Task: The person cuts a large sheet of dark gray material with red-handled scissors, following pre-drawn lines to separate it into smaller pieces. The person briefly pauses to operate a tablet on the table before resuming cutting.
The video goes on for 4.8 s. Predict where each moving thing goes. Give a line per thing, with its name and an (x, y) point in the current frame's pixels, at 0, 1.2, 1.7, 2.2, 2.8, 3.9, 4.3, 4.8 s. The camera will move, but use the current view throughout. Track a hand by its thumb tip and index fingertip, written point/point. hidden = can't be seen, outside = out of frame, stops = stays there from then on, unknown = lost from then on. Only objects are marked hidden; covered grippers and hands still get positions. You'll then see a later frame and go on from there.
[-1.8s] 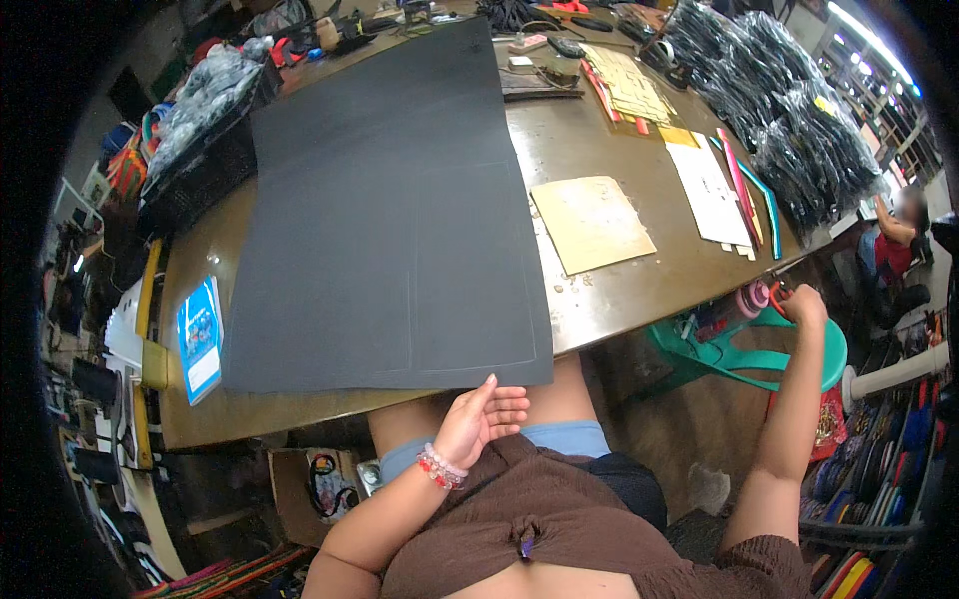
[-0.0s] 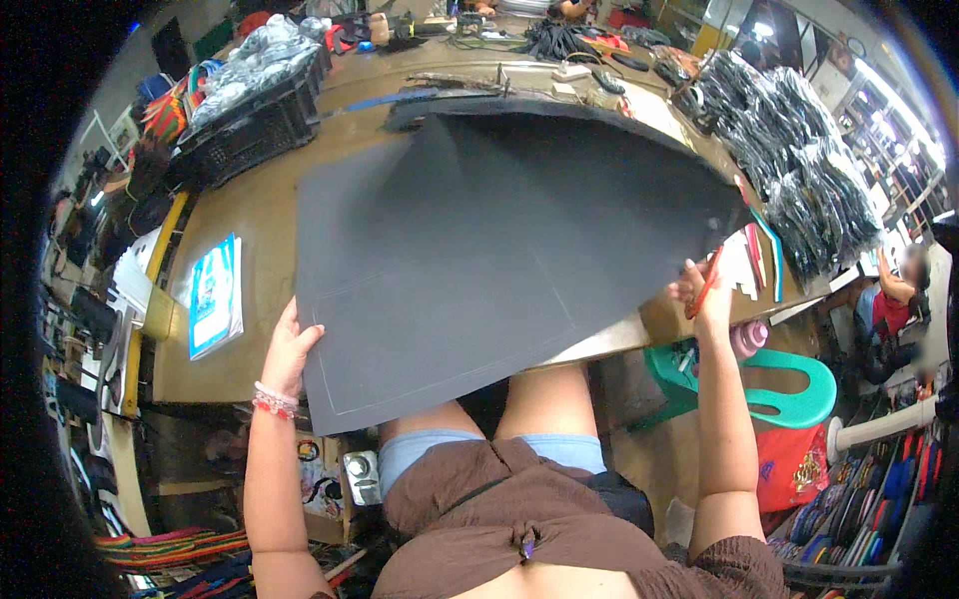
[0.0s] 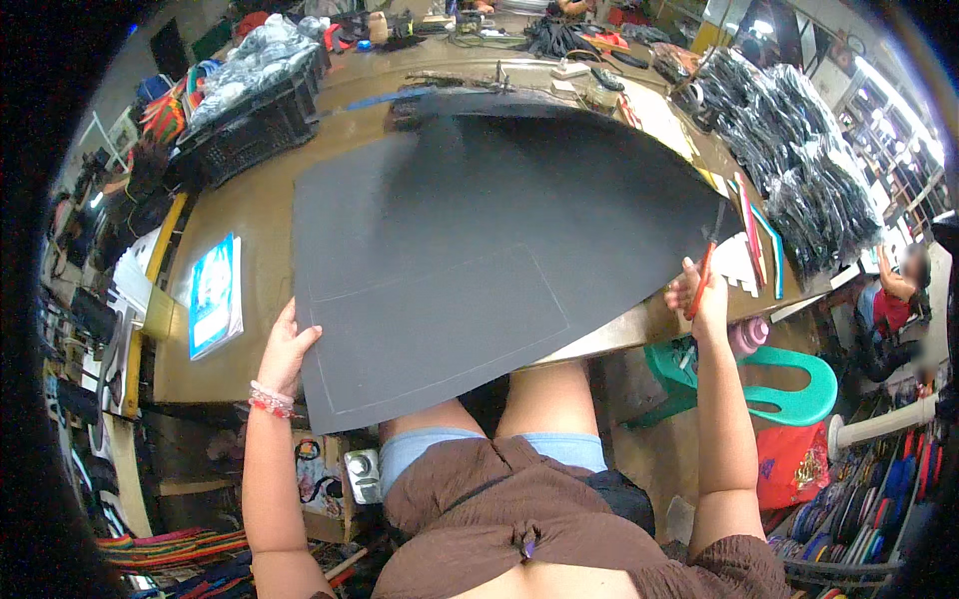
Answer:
large dark gray sheet: (479, 247) (483, 269) (479, 281) (476, 283) (477, 287) (472, 298) (468, 301) (465, 305)
red-handled scissors: (704, 273) (566, 422) (560, 429) (560, 428) (557, 412) (555, 389) (551, 384) (545, 371)
left hand: (317, 329)/(307, 288) (518, 381)/(527, 390) (520, 381)/(525, 384) (522, 382)/(531, 385) (522, 385)/(538, 410) (529, 399)/(540, 421) (528, 401)/(541, 424) (531, 408)/(541, 430)
right hand: (694, 252)/(699, 265) (556, 436)/(562, 453) (546, 444)/(552, 452) (546, 443)/(562, 459) (546, 424)/(556, 448) (545, 398)/(545, 427) (544, 389)/(551, 428) (538, 376)/(545, 413)

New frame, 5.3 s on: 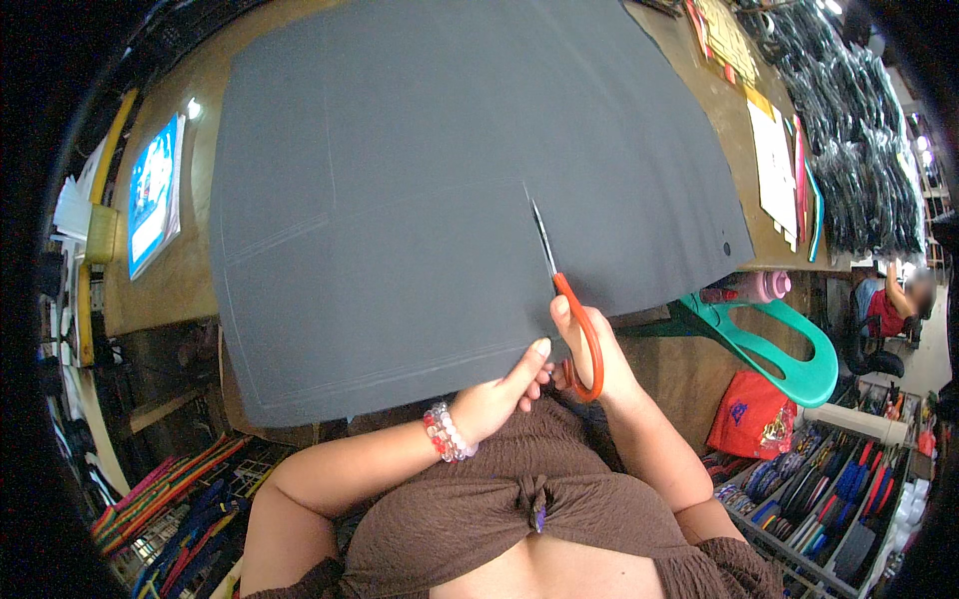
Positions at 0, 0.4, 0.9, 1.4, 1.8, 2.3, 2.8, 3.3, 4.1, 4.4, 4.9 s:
large dark gray sheet: (462, 187) (463, 194) (462, 203) (462, 182) (453, 176) (435, 165) (454, 152) (533, 139) (434, 174) stops
red-handled scissors: (562, 285) (558, 277) (557, 274) (723, 311) (699, 109) (670, 90) (696, 115) (779, 178) (593, 181) (581, 166) (581, 166)
left hand: (542, 345)/(548, 372) (543, 357)/(546, 383) (545, 364)/(548, 391) (504, 345)/(519, 348) (472, 373)/(475, 351) (453, 366)/(454, 330) (397, 301)/(411, 272) (322, 185)/(358, 180) (206, 130)/(211, 118) (214, 174)/(212, 159) (204, 182)/(203, 168)
right hand: (553, 293)/(553, 337) (551, 283)/(551, 330) (547, 281)/(551, 325) (719, 295)/(691, 329) (682, 105)/(704, 111) (662, 105)/(680, 108) (687, 126)/(701, 132) (753, 163)/(764, 166) (614, 213)/(632, 191) (793, 248)/(803, 248) (809, 347)/(827, 342)

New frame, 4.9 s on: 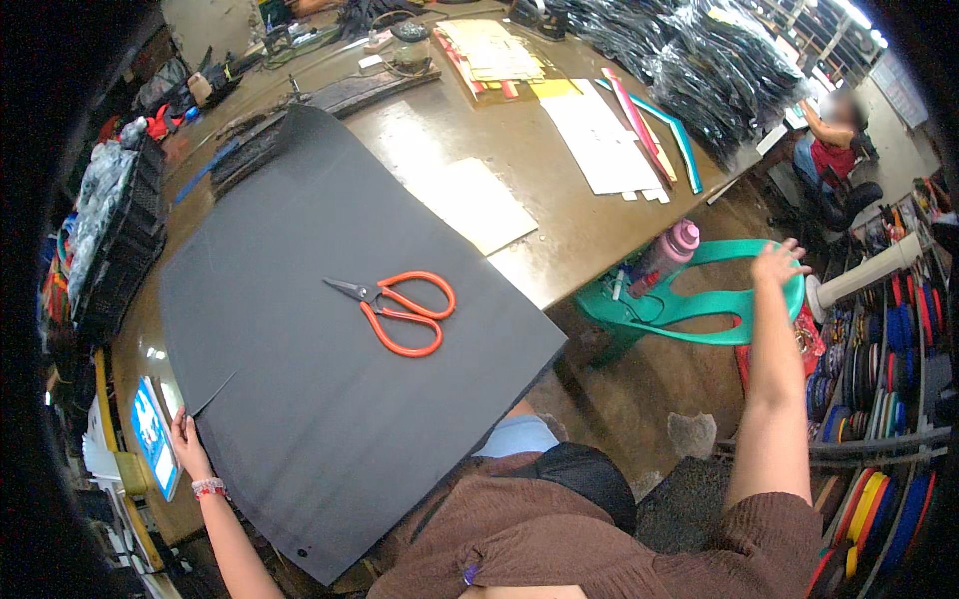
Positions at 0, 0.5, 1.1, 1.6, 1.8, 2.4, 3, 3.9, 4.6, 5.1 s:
large dark gray sheet: (337, 337) (336, 335) (332, 329) (328, 334) (326, 335) (329, 334) (333, 335) (310, 343) (335, 315) (391, 295)
red-handled scissors: (387, 304) (387, 304) (387, 304) (387, 304) (387, 304) (387, 304) (387, 304) (387, 304) (387, 304) (519, 384)
green plastic chair: (682, 299) (680, 328) (693, 365) (718, 376) stops
wooden drawer: hidden hidden hidden (639, 252) (673, 256) (679, 274) (680, 273) hidden hidden hidden
left hand: (186, 419)/(181, 408) (188, 409)/(182, 398) (184, 407)/(179, 396) (184, 416)/(179, 407) (182, 418)/(179, 408) (182, 422)/(179, 413) (183, 423)/(180, 413) (213, 435)/(213, 422) (328, 467)/(322, 457) (400, 480)/(420, 459)
right hand: (759, 265)/(775, 245) (788, 319)/(801, 323) (790, 343)/(810, 332) (632, 250)/(605, 254) (656, 287)/(628, 285) (702, 238)/(695, 230) (710, 236)/(708, 225) (659, 231)/(652, 226) (540, 346)/(538, 337) (623, 316)/(587, 317)

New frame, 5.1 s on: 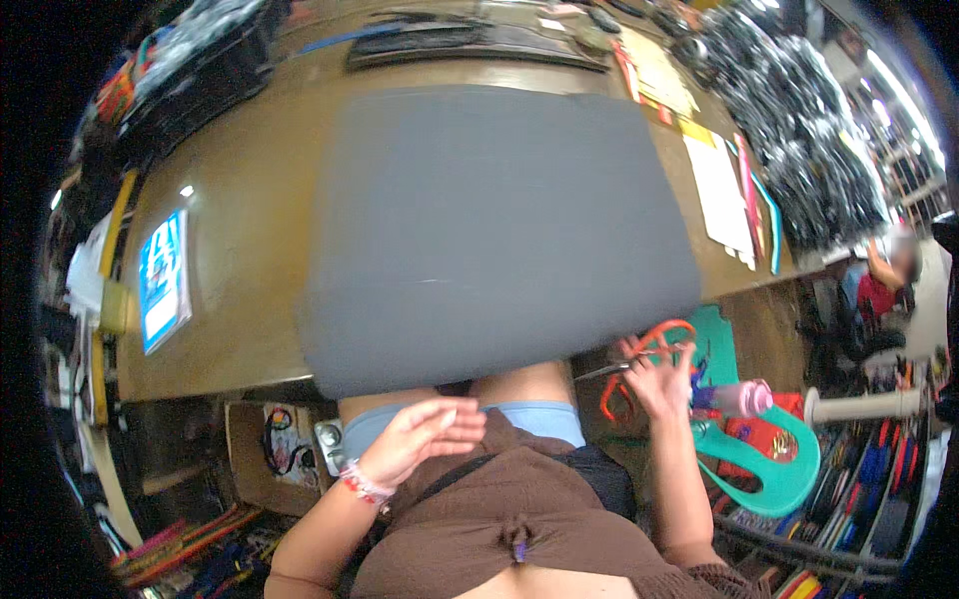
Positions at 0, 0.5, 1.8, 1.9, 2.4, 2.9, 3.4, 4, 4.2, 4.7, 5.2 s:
large dark gray sheet: (494, 240) (494, 240) (494, 240) (494, 240) (503, 229) (507, 219) (497, 234) stops
red-handled scissors: (637, 364) (672, 381) (551, 331) (528, 352) (521, 370) (500, 398) (492, 400) (503, 406) (495, 398) (473, 392) (488, 391)
left hand: (457, 421)/(475, 407) (508, 427)/(514, 395) (368, 334)/(381, 309) (352, 329)/(376, 309) (308, 241)/(321, 218) (407, 257)/(412, 244) (426, 326)/(423, 308) (448, 326)/(437, 300) (446, 323)/(435, 297) (441, 318)/(432, 295) (439, 313)/(431, 290)
right hand: (689, 347)/(655, 336) (706, 347)/(684, 358) (567, 349)/(528, 351) (564, 356)/(507, 385) (529, 367)/(493, 409) (491, 410)/(478, 400) (494, 417)/(487, 401) (564, 399)/(516, 443) (547, 400)/(520, 447) (521, 401)/(483, 427) (521, 415)/(486, 433)

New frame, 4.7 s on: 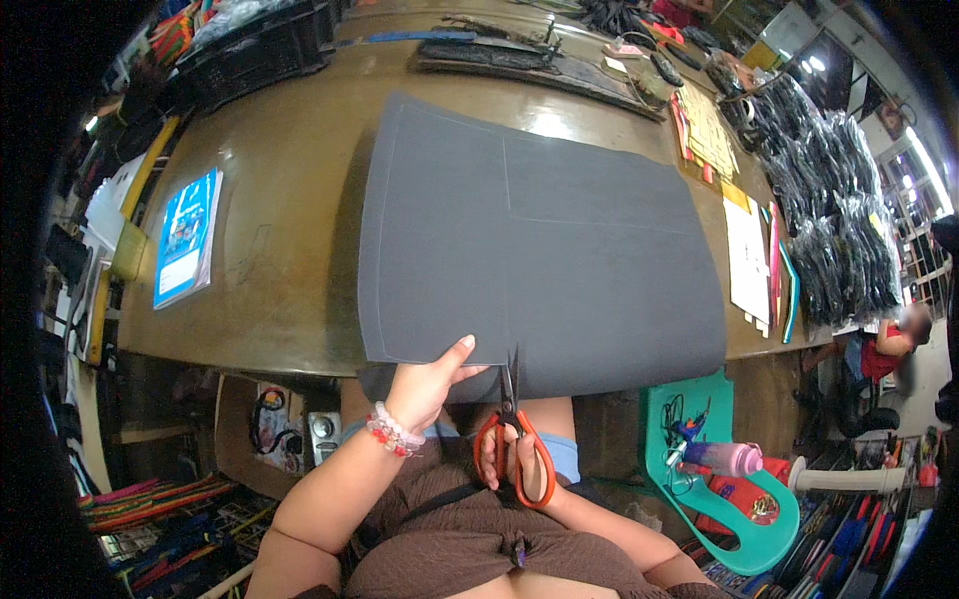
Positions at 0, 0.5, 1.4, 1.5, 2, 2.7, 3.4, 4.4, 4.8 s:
large dark gray sheet: (532, 255) (537, 256) (530, 255) (527, 256) (522, 260) (518, 265) (514, 271) (505, 286) (506, 297)
red-handled scissors: (509, 425) (510, 429) (514, 409) (515, 408) (518, 414) (519, 397) stops
right hand: (534, 433)/(490, 451) (531, 446)/(490, 457) (508, 419)/(503, 437) (505, 420)/(504, 437) (505, 437)/(506, 448) (519, 406)/(511, 436) (516, 401)/(511, 430) (519, 408)/(516, 441) (518, 400)/(514, 435)

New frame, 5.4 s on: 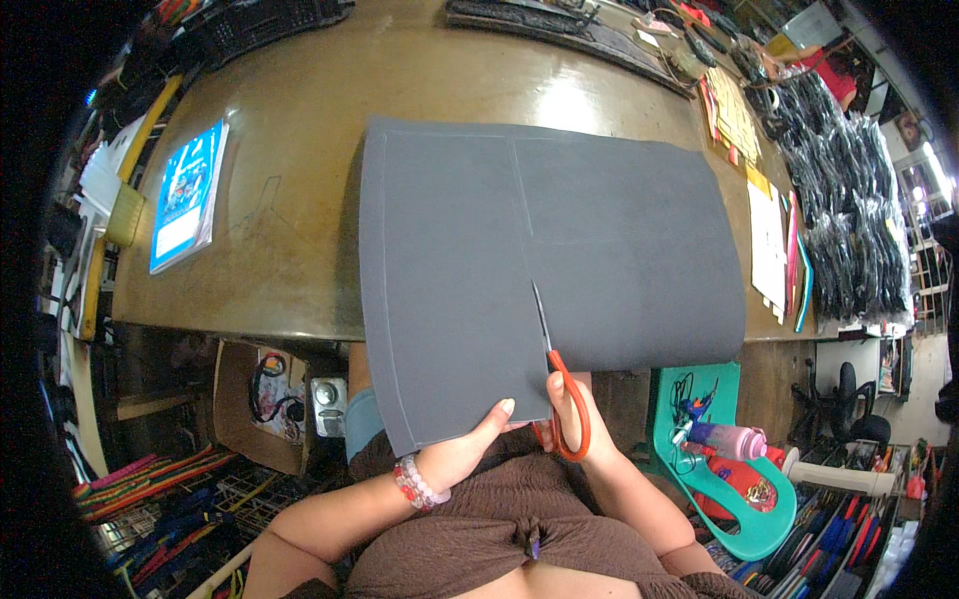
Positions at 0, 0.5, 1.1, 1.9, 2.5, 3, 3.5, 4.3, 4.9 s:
red-handled scissors: (556, 362) (565, 344) (578, 350) (574, 329) (582, 303) (574, 298) (575, 278) (580, 262) (585, 226)
left hand: (508, 409)/(512, 389) (511, 415)/(513, 395) (403, 258)/(401, 210) (416, 291)/(422, 223) (414, 300)/(415, 222) (408, 297)/(408, 222) unknown
right hand: (551, 367)/(538, 403) (563, 346)/(546, 379) (577, 352)/(567, 391) (573, 333)/(550, 356) (581, 309)/(572, 350) (569, 303)/(558, 347) (575, 277)/(539, 309) (581, 256)/(541, 285) (588, 217)/(551, 265)

